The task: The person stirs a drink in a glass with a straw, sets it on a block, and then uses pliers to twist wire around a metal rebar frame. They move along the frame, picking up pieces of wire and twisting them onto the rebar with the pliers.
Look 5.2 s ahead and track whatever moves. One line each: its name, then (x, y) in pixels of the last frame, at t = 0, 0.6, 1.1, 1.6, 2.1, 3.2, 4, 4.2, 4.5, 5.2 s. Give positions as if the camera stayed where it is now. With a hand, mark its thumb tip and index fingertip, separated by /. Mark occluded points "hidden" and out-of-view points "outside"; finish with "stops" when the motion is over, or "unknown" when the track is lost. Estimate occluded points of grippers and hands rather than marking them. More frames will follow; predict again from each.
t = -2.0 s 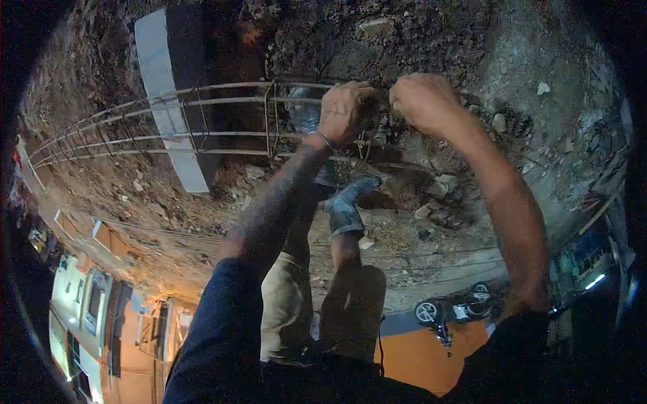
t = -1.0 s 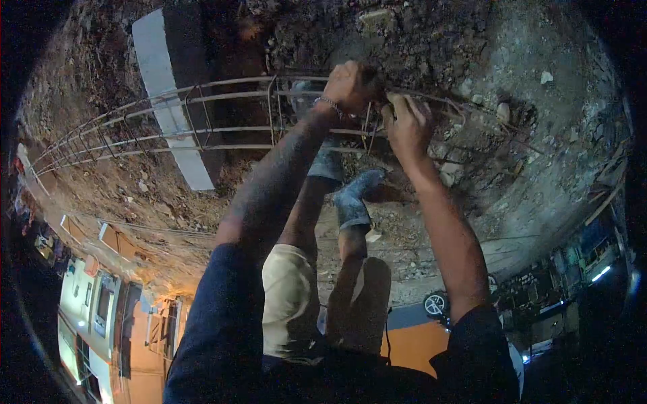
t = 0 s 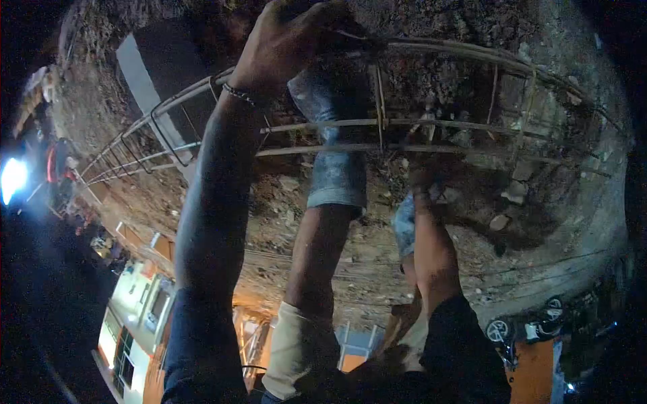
long-handled metal pliers: (421, 139) (420, 138) (448, 238) (431, 98) outside outside outside outside outside outside
short piece of tie wire: (356, 38) (352, 31) (287, 6) (282, 3) outside hidden hidden hidden hidden hidden
left hand: outside/(339, 6) outside/(319, 2) (273, 3)/(280, 1) (272, 15)/(270, 7) (260, 13)/(259, 4) outside outside outside outside outside
right hand: (401, 153)/(414, 143) (399, 145)/(417, 133) (427, 276)/(435, 267) (395, 32)/(436, 153) unknown

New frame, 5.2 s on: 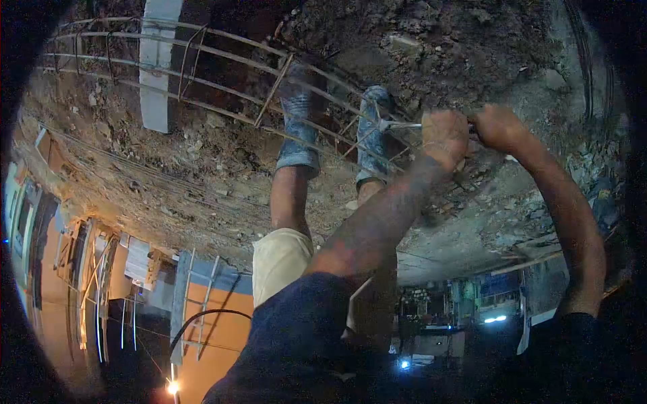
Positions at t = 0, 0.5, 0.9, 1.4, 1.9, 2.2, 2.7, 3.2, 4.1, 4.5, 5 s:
long-handled metal pliers: (421, 126) (428, 119) (429, 149) (425, 161) (425, 171) (420, 160) (415, 179) (337, 207) (362, 158) hidden hidden
left hand: (460, 130)/(457, 116) (466, 113)/(457, 108) (448, 153)/(456, 142) (437, 166)/(439, 151) (439, 170)/(440, 162) (434, 180)/(436, 167) (429, 182)/(429, 174) (311, 198)/(309, 198) (312, 185)/(315, 176) (357, 245)/(359, 241) (359, 224)/(365, 221)
right hand: (480, 127)/(481, 124) (476, 119)/(471, 111) (459, 175)/(466, 163) (449, 187)/(462, 192) (442, 209)/(447, 208) (453, 194)/(455, 185) (448, 220)/(456, 205) (352, 246)/(370, 233) (357, 176)/(363, 167) (368, 224)/(371, 211) (375, 226)/(373, 220)

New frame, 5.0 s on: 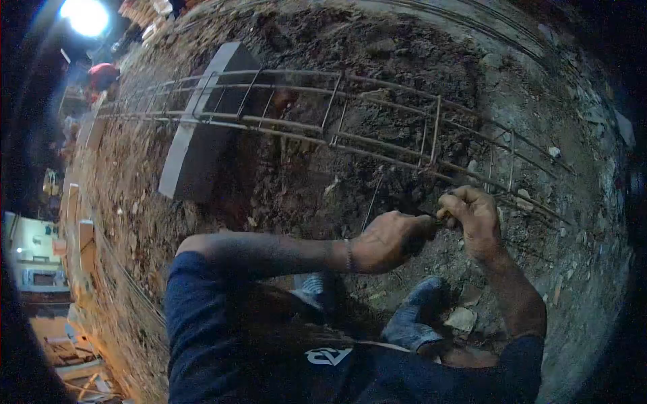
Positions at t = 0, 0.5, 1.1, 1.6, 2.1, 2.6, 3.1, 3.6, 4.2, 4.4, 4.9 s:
short piece of tie wire: (435, 216) (464, 232) (438, 180) (436, 173) (432, 167) (432, 170) (428, 178) (427, 171) hidden hidden hidden
left hand: (421, 235)/(429, 225) (455, 229)/(450, 252) (436, 168)/(432, 163) (429, 159)/(429, 148) (451, 159)/(453, 143) (447, 159)/(456, 150) (432, 188)/(444, 169) (434, 165)/(432, 148) (426, 156)/(423, 147) (427, 148)/(429, 139) (422, 142)/(428, 135)
right hand: (447, 201)/(441, 205) (483, 203)/(466, 202) (446, 197)/(446, 190) (441, 188)/(446, 188) (431, 176)/(430, 170) (430, 182)/(429, 174) (438, 179)/(432, 168) (437, 182)/(432, 172) (440, 172)/(440, 160) (433, 178)/(438, 175) (433, 170)/(445, 169)

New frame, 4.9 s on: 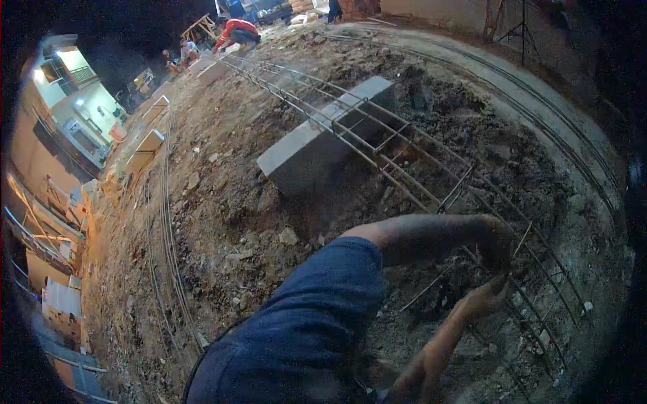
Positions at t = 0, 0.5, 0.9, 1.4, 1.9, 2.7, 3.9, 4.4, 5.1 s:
left hand: (497, 250)/(504, 247) (492, 255)/(496, 254) (498, 263)/(501, 262) (505, 249)/(504, 251) (503, 259)/(503, 257) (508, 262)/(514, 258) (498, 272)/(512, 262) (493, 268)/(512, 260) (505, 267)/(513, 258)
right hand: (499, 276)/(505, 280) (502, 270)/(500, 268) (509, 270)/(502, 273) (507, 266)/(502, 270) (493, 270)/(499, 271) (500, 281)/(499, 286) (497, 292)/(503, 285) (514, 275)/(520, 273) (494, 288)/(512, 276)

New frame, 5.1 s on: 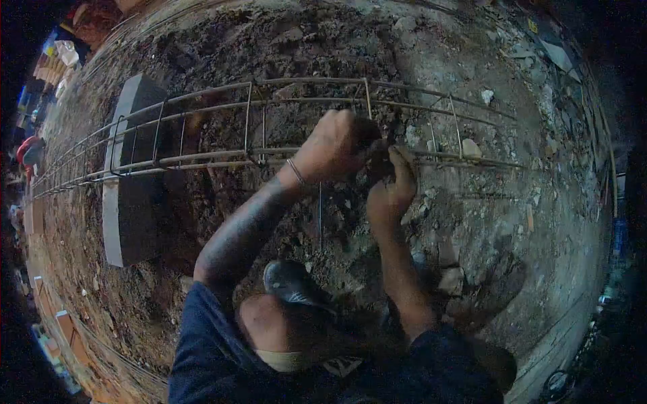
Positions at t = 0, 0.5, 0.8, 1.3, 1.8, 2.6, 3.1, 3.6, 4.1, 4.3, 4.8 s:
long-handled metal pliers: (350, 210) (350, 210) (350, 210) (352, 221) (508, 180) (377, 109) (394, 126) (398, 115) (387, 45) (385, 56) (385, 77)
short piece of tie wire: (382, 147) (373, 144) (376, 138) (373, 135) hidden hidden hidden hidden hidden hidden hidden
left hand: (373, 148)/(375, 130) (372, 135)/(360, 126) (371, 140)/(366, 133) (369, 138)/(365, 135) (487, 273)/(461, 261) (416, 143)/(380, 170) (405, 175)/(408, 155) (354, 148)/(352, 113) (345, 164)/(344, 122) (349, 174)/(343, 124) (372, 130)/(345, 94)
right hand: (382, 171)/(390, 147) (360, 193)/(369, 182) (361, 194)/(364, 192) (353, 233)/(359, 236) (465, 279)/(457, 269) (411, 176)/(394, 205) (425, 190)/(410, 211) (432, 172)/(416, 219) (418, 102)/(405, 147) (412, 118)/(408, 156) (408, 151)/(419, 170)

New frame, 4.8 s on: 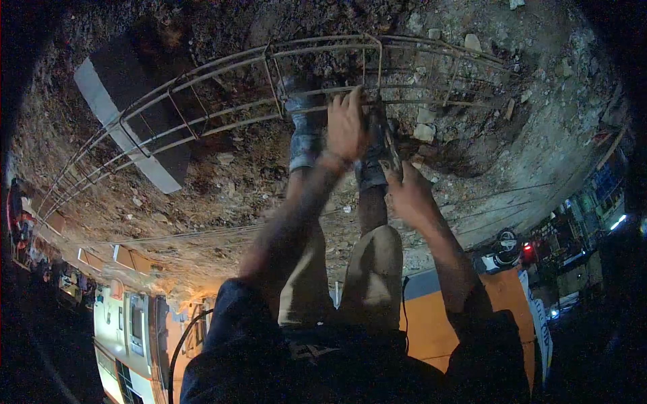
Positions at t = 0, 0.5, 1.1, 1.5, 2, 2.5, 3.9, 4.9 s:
long-handled metal pliers: (390, 151) (381, 169) (396, 157) (412, 154) (403, 138) (387, 168) (385, 159) (385, 160)
left hand: (377, 124)/(361, 90) (393, 134)/(383, 128) (397, 124)/(391, 128) (358, 114)/(344, 103) (346, 107)/(345, 93) (388, 128)/(376, 133) (388, 137)/(377, 144) (397, 129)/(383, 145)
right hand: (390, 173)/(396, 166) (380, 192)/(378, 190) (403, 186)/(405, 185) (425, 181)/(430, 181) (416, 159)/(423, 153) (391, 188)/(386, 183) (379, 191)/(386, 179) (379, 194)/(385, 181)

